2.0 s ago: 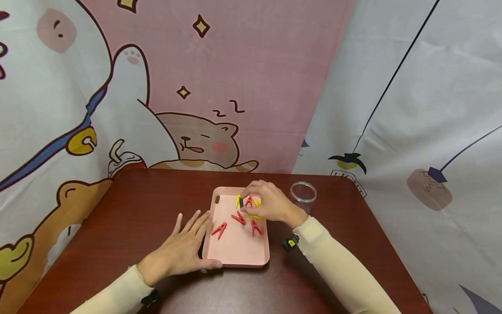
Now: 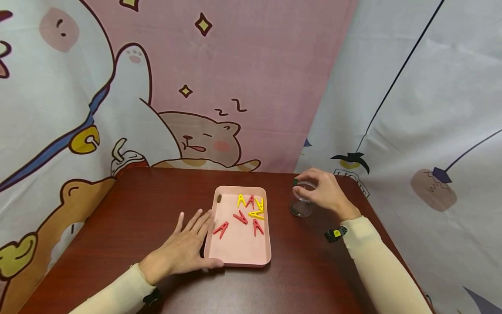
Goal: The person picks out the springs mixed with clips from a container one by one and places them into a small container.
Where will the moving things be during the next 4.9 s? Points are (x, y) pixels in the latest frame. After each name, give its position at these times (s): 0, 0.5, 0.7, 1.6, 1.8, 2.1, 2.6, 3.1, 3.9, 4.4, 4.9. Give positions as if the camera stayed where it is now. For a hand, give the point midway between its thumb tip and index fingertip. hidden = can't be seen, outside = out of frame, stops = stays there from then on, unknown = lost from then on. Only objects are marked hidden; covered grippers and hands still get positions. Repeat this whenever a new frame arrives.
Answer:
right hand: (301, 186) (308, 187) (309, 188) (309, 190) (309, 190) (309, 189) (306, 186) (296, 187) (273, 194) (258, 196) (245, 196)

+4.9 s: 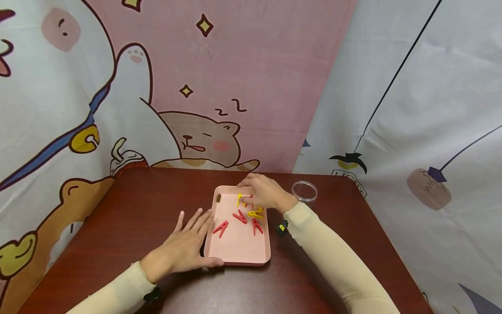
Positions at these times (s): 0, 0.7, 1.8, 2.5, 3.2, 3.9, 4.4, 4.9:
right hand: (244, 196) (227, 199) (224, 203) (223, 205) (223, 204) (225, 202) (226, 200) (228, 198)

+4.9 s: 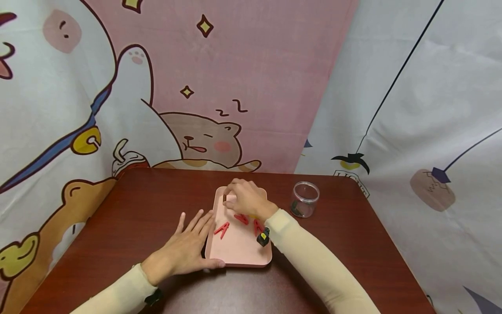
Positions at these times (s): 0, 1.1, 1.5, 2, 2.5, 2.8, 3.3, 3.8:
brown spring: (224, 198) (250, 194) (261, 194) (276, 189) (292, 185) (301, 186) (307, 187) (309, 189)
right hand: (229, 199) (255, 197) (266, 197) (281, 192) (297, 188) (307, 188) (314, 190) (314, 191)

